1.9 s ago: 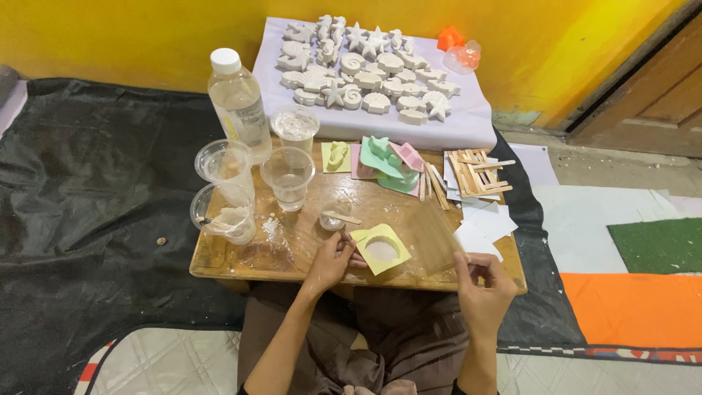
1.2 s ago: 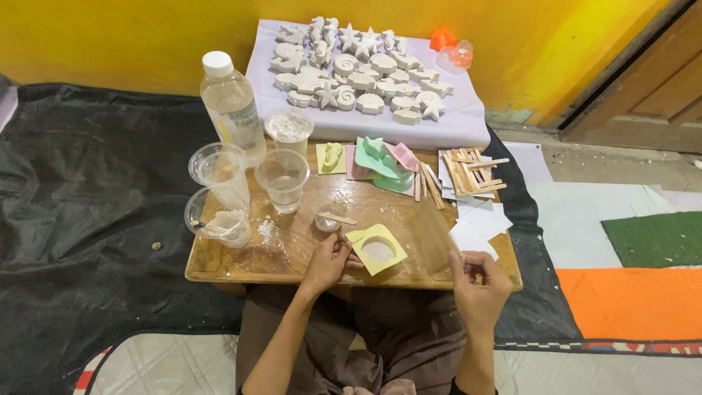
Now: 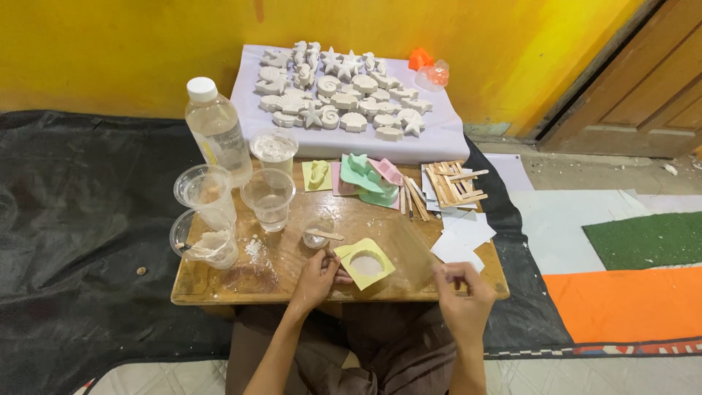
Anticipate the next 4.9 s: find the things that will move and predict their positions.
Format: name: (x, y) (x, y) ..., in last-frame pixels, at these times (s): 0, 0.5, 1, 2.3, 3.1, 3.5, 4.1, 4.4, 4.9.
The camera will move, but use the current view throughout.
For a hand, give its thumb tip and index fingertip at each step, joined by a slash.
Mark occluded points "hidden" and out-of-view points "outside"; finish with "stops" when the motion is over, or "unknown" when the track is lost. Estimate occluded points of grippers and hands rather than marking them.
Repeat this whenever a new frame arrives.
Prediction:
wooden popsicle-stick panel: (410, 252) (413, 251) (412, 250) (418, 246) (429, 246) (386, 275) (425, 238) (406, 250) (392, 268)
right hand: (437, 266)/(440, 278) (438, 265)/(443, 272) (438, 263)/(441, 273) (446, 262)/(450, 275) (447, 263)/(451, 270) (428, 276)/(431, 279) (448, 257)/(454, 264) (436, 265)/(439, 273) (429, 276)/(431, 278)

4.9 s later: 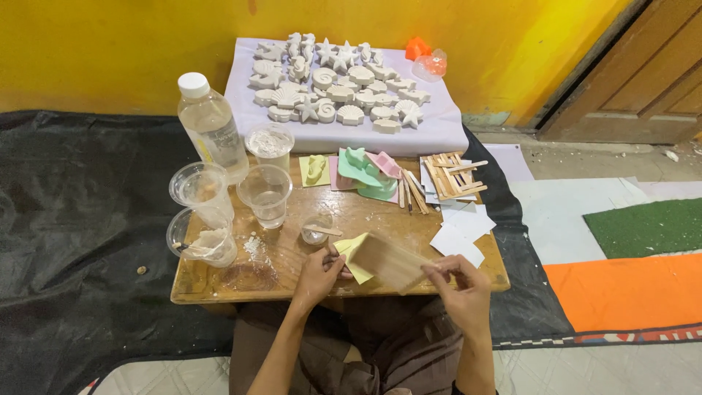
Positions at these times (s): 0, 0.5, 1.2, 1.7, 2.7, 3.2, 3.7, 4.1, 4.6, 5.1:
wooden popsicle-stick panel: (389, 262) (386, 265) (389, 263) (398, 251) (404, 244) (410, 242) (413, 241) (389, 268) (407, 249) (426, 234)
left hand: (345, 256)/(342, 264) (344, 255)/(344, 261) (352, 259)/(349, 260) (353, 261)/(349, 260) (351, 260)/(348, 258) (352, 264)/(348, 263) (355, 264)/(350, 263) (357, 264)/(351, 262) (350, 258)/(344, 264) (350, 257)/(350, 259)
right hand: (426, 270)/(429, 271) (424, 269)/(429, 271) (418, 265)/(432, 269) (427, 258)/(438, 265) (430, 260)/(438, 267) (437, 257)/(443, 268) (439, 254)/(448, 264) (416, 273)/(430, 277) (426, 266)/(428, 272) (441, 253)/(447, 259)

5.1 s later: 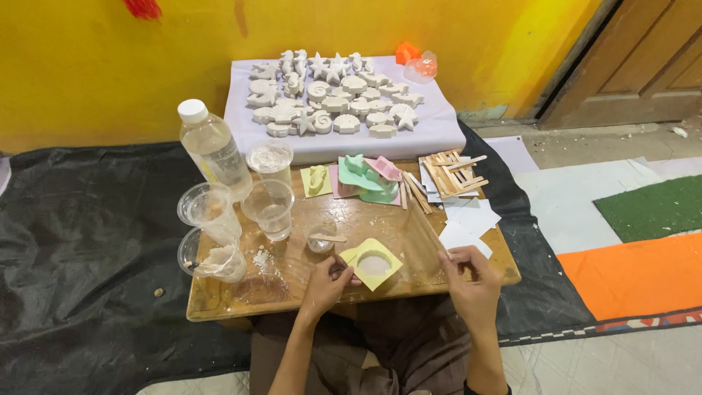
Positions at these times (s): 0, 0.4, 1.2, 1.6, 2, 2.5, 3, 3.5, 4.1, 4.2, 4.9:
wooden popsicle-stick panel: (424, 238) (393, 279) (393, 280) (430, 240) (396, 257) (390, 283) (403, 264) (402, 265) (426, 247) (416, 249) (407, 250)
left hand: (354, 267)/(353, 269) (355, 266)/(351, 271) (353, 268)/(350, 275) (353, 266)/(351, 272) (352, 266)/(350, 271) (347, 263)/(345, 268) (363, 285)/(330, 270) (357, 268)/(353, 274) stops
right hand: (441, 256)/(447, 261) (433, 276)/(441, 278) (431, 280)/(436, 282) (450, 255)/(456, 262) (438, 267)/(447, 271) (431, 281)/(437, 280) (436, 269)/(441, 274) (431, 270)/(440, 274) (446, 259)/(453, 267) (440, 264)/(449, 270) (430, 261)/(439, 267)

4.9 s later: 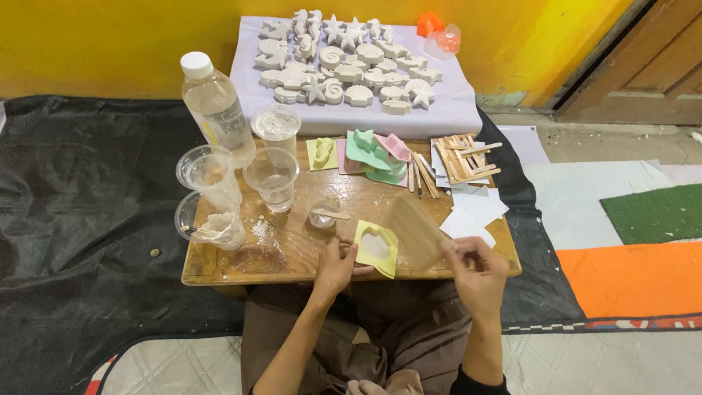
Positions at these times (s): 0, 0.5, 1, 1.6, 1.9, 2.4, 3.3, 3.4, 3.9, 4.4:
wooden popsicle-stick panel: (418, 232) (410, 234) (400, 245) (426, 229) (403, 249) (402, 250) (426, 229) (406, 242) stops
left hand: (361, 247)/(356, 245) (354, 252)/(354, 248) (357, 262)/(355, 256) (370, 269)/(369, 262) (372, 267)/(368, 266) (363, 263)/(358, 260) (361, 267)/(359, 268) (361, 263)/(357, 265) (362, 238)/(359, 232) (349, 249)/(350, 249)
right hand: (441, 245)/(449, 252) (436, 244)/(444, 248) (433, 245)/(445, 250) (446, 244)/(450, 252) (437, 250)/(444, 259) (442, 252)/(448, 259) (449, 246)/(454, 258) (438, 258)/(446, 266) stops

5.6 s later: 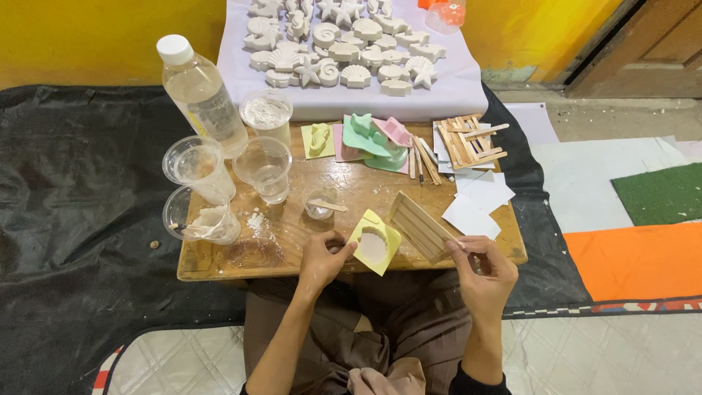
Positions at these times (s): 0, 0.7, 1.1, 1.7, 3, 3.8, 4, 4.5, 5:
wooden popsicle-stick panel: (422, 227) (399, 245) (418, 220) (392, 246) (420, 219) (396, 237) (411, 220) (391, 245) (395, 238)
yellow silicone mold with plaster: (374, 241) (367, 243) (372, 236) (361, 234) (371, 233) (366, 235) (370, 235) (359, 238) (363, 238)
left hand: (357, 245)/(350, 243) (355, 244)/(350, 243) (353, 243)/(349, 245) (353, 228)/(349, 220) (350, 229)/(350, 227) (349, 230)/(349, 231) (347, 228)/(346, 235) (346, 229)/(343, 239) (348, 225)/(343, 230)
right hand: (448, 240)/(458, 250) (428, 249)/(442, 259) (436, 241)/(446, 254) (434, 251)/(438, 256) (444, 239)/(451, 253) (434, 247)/(441, 256) (441, 238)/(450, 252) (433, 251)/(440, 258) (432, 245)/(440, 252)

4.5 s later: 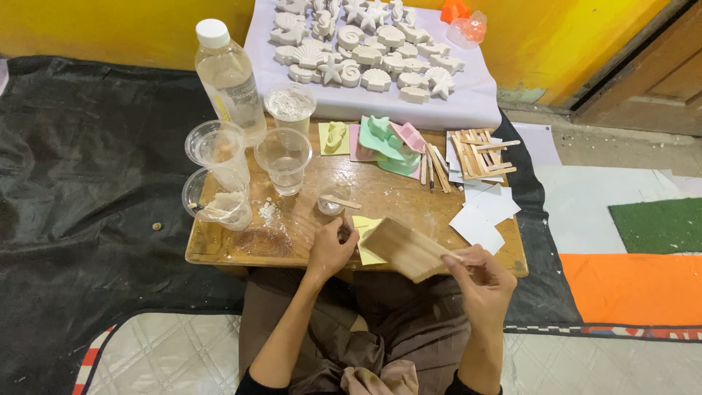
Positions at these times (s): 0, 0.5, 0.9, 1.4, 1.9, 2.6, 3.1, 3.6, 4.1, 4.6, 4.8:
wooden popsicle-stick panel: (405, 249) (409, 243) (413, 240) (413, 236) (426, 229) (410, 239) (426, 227) (418, 236) (433, 223) stops
right hand: (446, 259)/(453, 267) (446, 253)/(453, 261) (445, 252)/(454, 262) (442, 244)/(455, 256) (451, 239)/(459, 251) (447, 243)/(458, 253) (457, 244)/(460, 253) (451, 248)/(455, 254) (461, 241)/(465, 253) stops

